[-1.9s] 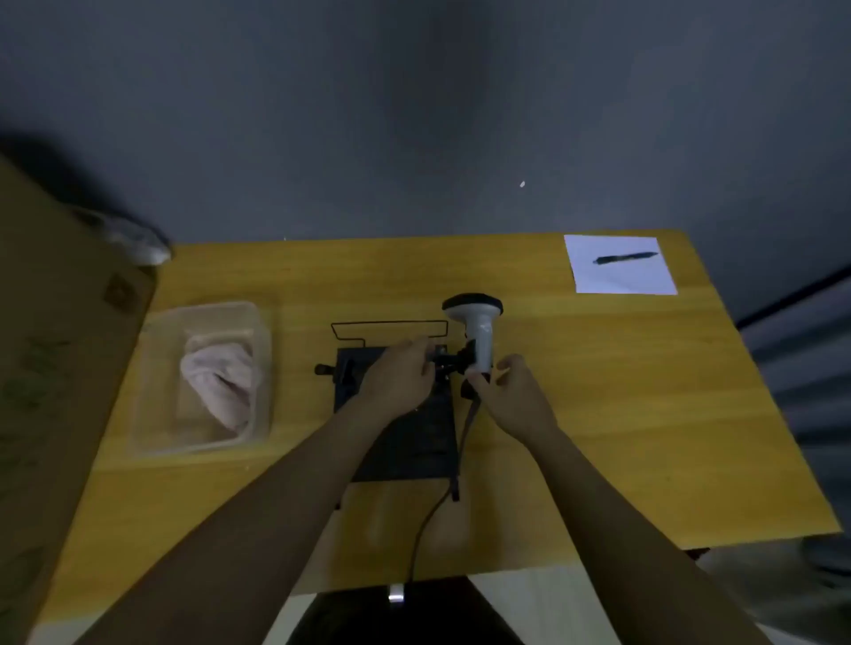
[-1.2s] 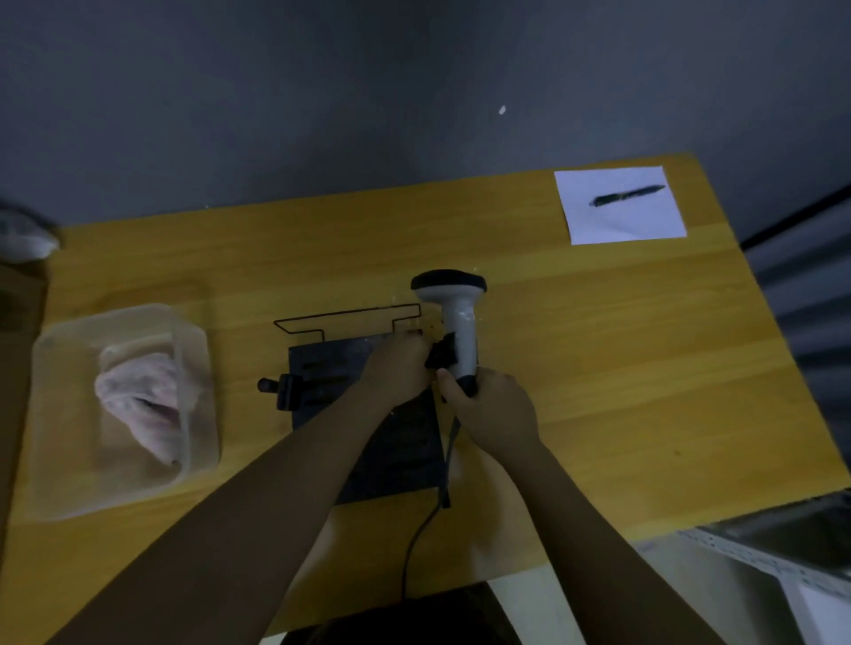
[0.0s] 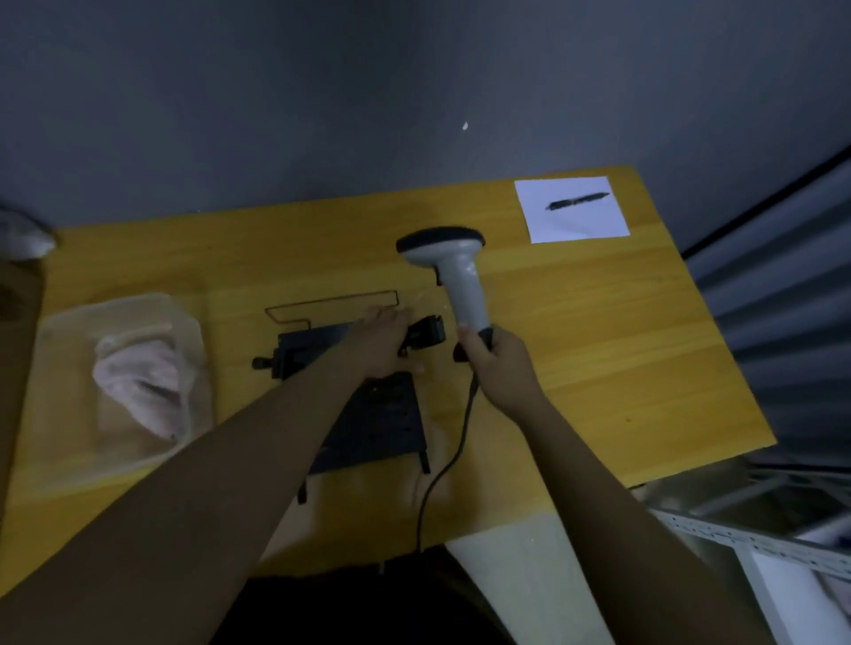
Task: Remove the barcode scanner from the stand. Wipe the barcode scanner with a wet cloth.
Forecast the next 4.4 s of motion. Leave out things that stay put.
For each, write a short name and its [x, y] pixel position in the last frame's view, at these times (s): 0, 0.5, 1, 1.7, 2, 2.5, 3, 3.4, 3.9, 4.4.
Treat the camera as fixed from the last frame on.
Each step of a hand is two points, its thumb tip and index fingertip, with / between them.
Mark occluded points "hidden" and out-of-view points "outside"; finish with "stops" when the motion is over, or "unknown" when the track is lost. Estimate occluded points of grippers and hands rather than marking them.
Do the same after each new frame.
grey and black barcode scanner: [459, 279] [344, 231] [216, 242] [205, 208] [199, 221] [187, 238] [141, 302] [178, 293] [166, 286] [39, 63]
pale pink cloth: [144, 382] [144, 382] [144, 382] [144, 382] [144, 382] [144, 382] [144, 382] [160, 403] [141, 384] outside
left hand: [423, 367]/[410, 316] [307, 271]/[312, 253] [239, 275]/[239, 268] [135, 285]/[137, 199] [156, 334]/[149, 225] [66, 315]/[92, 289] [103, 384]/[100, 363] [138, 376]/[153, 364] [107, 360]/[109, 357] outside
right hand: [458, 323]/[463, 360] [370, 302]/[381, 343] [243, 315]/[239, 324] [205, 275]/[207, 286] [195, 286]/[205, 293] [179, 295]/[192, 305] [162, 334]/[176, 352] [192, 320]/[202, 343] [180, 315]/[193, 341] [43, 140]/[66, 173]

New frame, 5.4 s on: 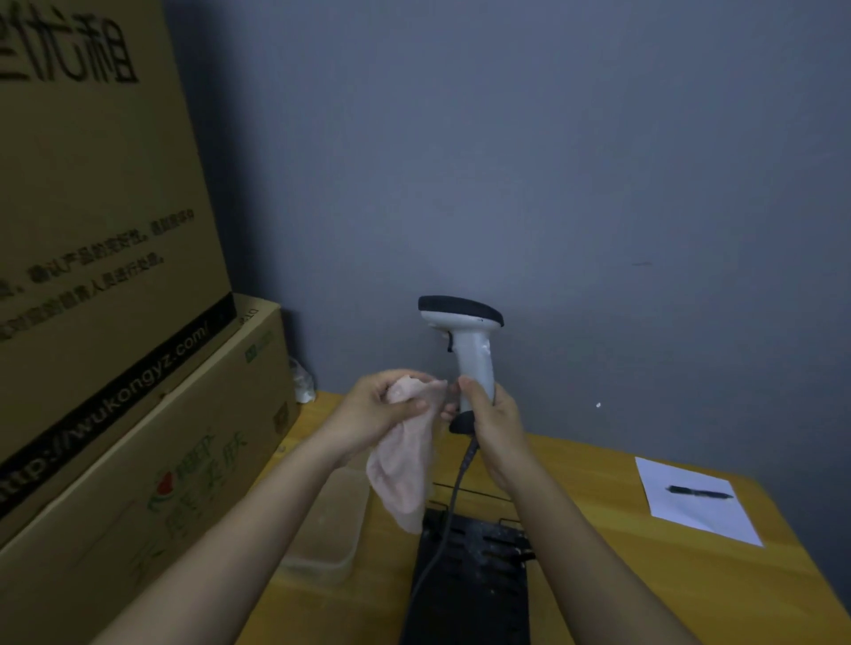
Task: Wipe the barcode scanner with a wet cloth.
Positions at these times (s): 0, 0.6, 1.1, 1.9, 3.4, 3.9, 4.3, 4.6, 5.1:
grey and black barcode scanner: [472, 350] [468, 346] [443, 374] [459, 471] [342, 495] [310, 496] [331, 471] [324, 449] [339, 421]
pale pink cloth: [406, 452] [406, 447] [424, 486] [406, 489] [378, 524] [351, 530] [314, 459] [300, 460] [311, 439]
left hand: [428, 401]/[438, 376] [425, 382]/[409, 389] [442, 438]/[420, 466] [447, 476]/[450, 461] [345, 484]/[353, 492] [311, 485]/[325, 492] [339, 478]/[349, 487] [333, 448]/[346, 457] [346, 429]/[359, 438]
right hand: [460, 377]/[450, 389] [459, 375]/[453, 387] [450, 399]/[452, 405] [461, 495]/[465, 479] [378, 566]/[377, 540] [367, 543]/[373, 531] [347, 458]/[320, 479] [317, 498]/[324, 477] [339, 452]/[343, 451]

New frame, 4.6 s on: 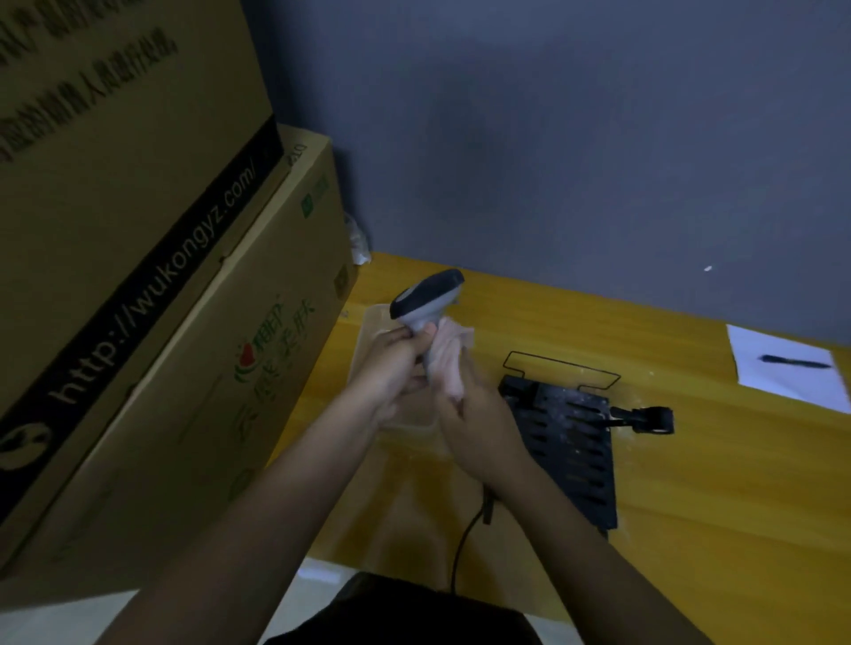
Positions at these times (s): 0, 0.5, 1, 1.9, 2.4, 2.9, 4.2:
grey and black barcode scanner: [423, 323] [442, 291] [479, 290] [485, 282] [503, 285] [487, 282] [517, 268]
pale pink cloth: [449, 354] [465, 326] [499, 320] [496, 347] [544, 343] [544, 372] [541, 317]
left hand: [436, 323]/[448, 332] [451, 301]/[467, 312] [481, 298]/[501, 305] [469, 282]/[498, 292] [491, 278]/[511, 281] [473, 273]/[493, 284] [511, 266]/[522, 282]
right hand: [430, 380]/[427, 354] [452, 329]/[447, 327] [494, 310]/[502, 300] [495, 316]/[474, 347] [550, 306]/[518, 330] [550, 343]/[520, 351] [539, 305]/[519, 335]

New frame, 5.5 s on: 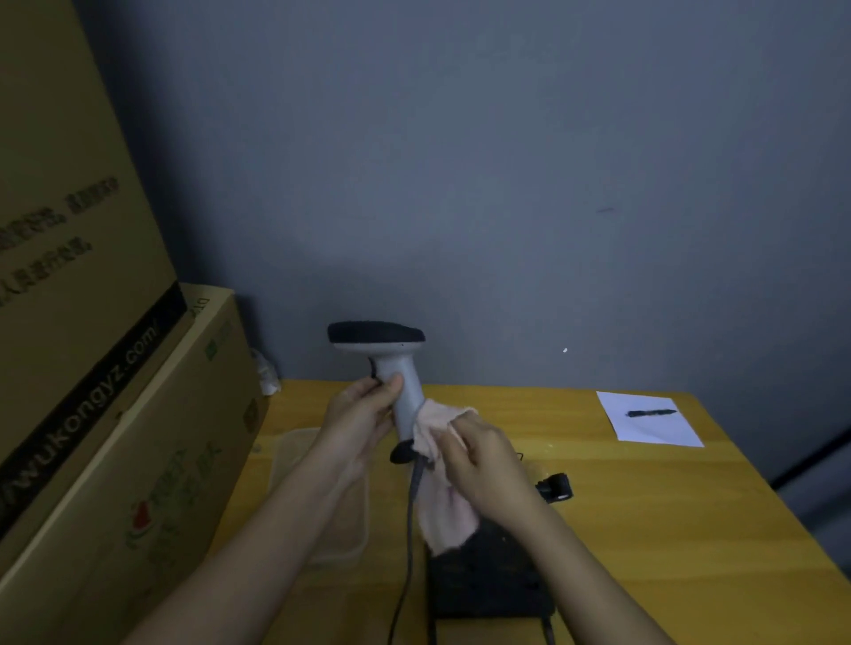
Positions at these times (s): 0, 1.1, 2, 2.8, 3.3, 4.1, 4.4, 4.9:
grey and black barcode scanner: [395, 372] [428, 359] [397, 357] [409, 352] [383, 329] [395, 325] [387, 325] [388, 328]
pale pink cloth: [443, 472] [515, 352] [412, 332] [448, 351] [549, 364] [474, 301] [462, 306] [480, 315]
left hand: [403, 377]/[406, 377] [443, 375]/[434, 356] [415, 370]/[414, 375] [426, 365]/[418, 361] [393, 342]/[385, 309] [417, 341]/[407, 315] [407, 346]/[398, 321] [407, 346]/[401, 323]
right hand: [441, 425]/[438, 449] [505, 354]/[514, 338] [425, 349]/[425, 337] [441, 340]/[439, 327] [471, 350]/[465, 334] [472, 309]/[468, 285] [453, 317]/[454, 296] [466, 315]/[474, 285]

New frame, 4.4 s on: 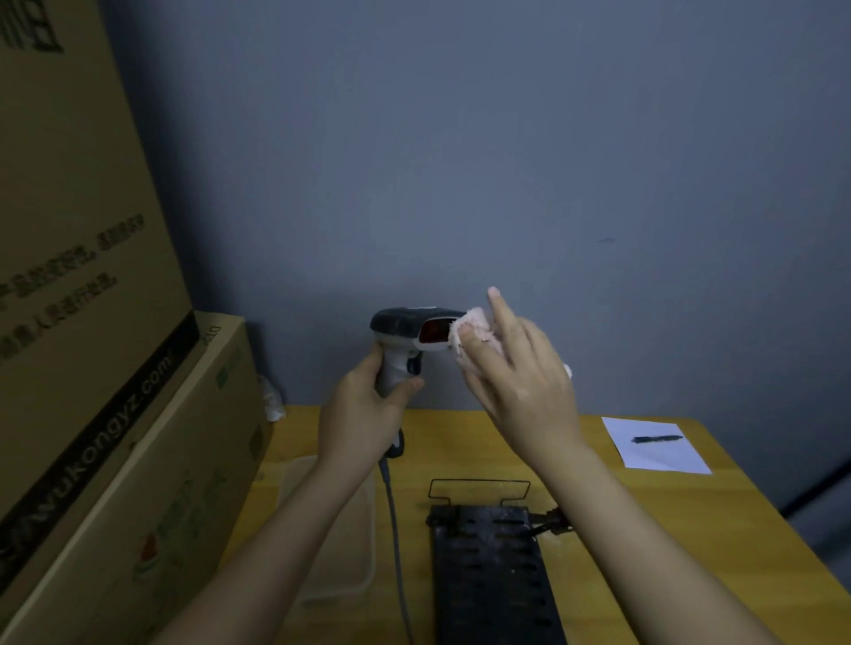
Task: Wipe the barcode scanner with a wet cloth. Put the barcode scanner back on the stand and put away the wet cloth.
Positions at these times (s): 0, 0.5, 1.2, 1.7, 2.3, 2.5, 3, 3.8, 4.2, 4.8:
grey and black barcode scanner: [400, 356] [401, 359] [401, 362] [402, 367] [413, 375] [425, 377] [417, 370] [544, 442] [598, 485] [584, 487]
pale pink cloth: [473, 338] [492, 347] [529, 352] [472, 384] [512, 397] [481, 396] [530, 418] [593, 572] [657, 611] [619, 586]
left hand: [420, 377]/[411, 351] [420, 377]/[414, 354] [416, 378]/[407, 350] [407, 386]/[397, 352] [431, 392]/[423, 376] [441, 395]/[432, 378] [431, 385]/[430, 372] [551, 449]/[563, 459] [574, 490]/[579, 494] [545, 527]/[544, 529]
right hand: [466, 349]/[465, 328] [478, 347]/[486, 319] [478, 349]/[464, 351] [460, 374]/[456, 363] [504, 387]/[504, 381] [471, 381]/[475, 377] [515, 382]/[499, 370] [546, 501]/[557, 525] [611, 526]/[633, 557] [591, 516]/[603, 553]

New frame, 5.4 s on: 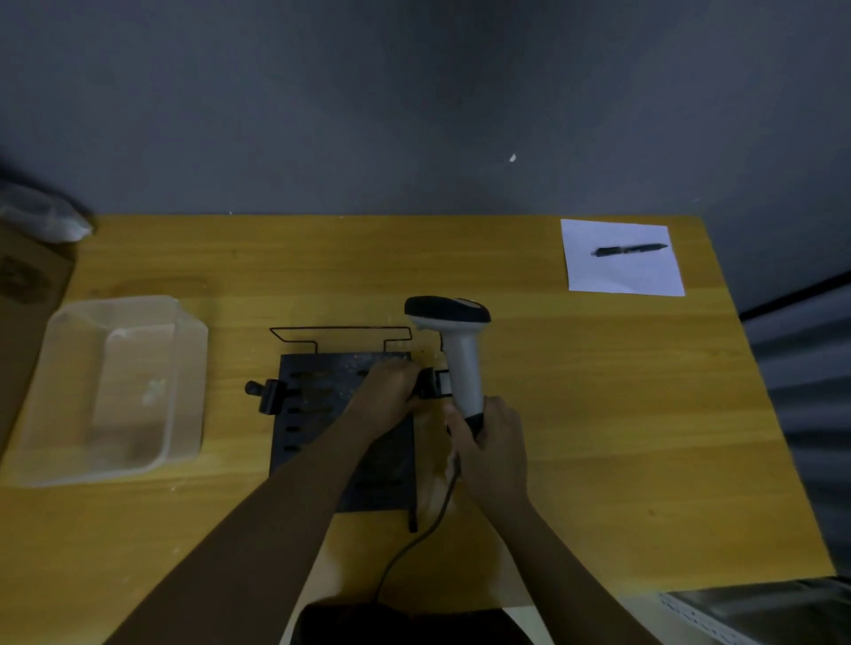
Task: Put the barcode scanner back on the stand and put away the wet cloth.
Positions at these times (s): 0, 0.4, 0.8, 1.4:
grey and black barcode scanner: [461, 350] [437, 350] stops
pale pink cloth: [453, 459] [457, 444] [461, 429] [86, 375]
left hand: [421, 395]/[418, 386] [415, 385]/[415, 385] [411, 394]/[405, 371] [80, 374]/[104, 334]
right hand: [449, 406]/[464, 428] [422, 401]/[438, 417] [457, 392]/[467, 389] [71, 340]/[57, 325]

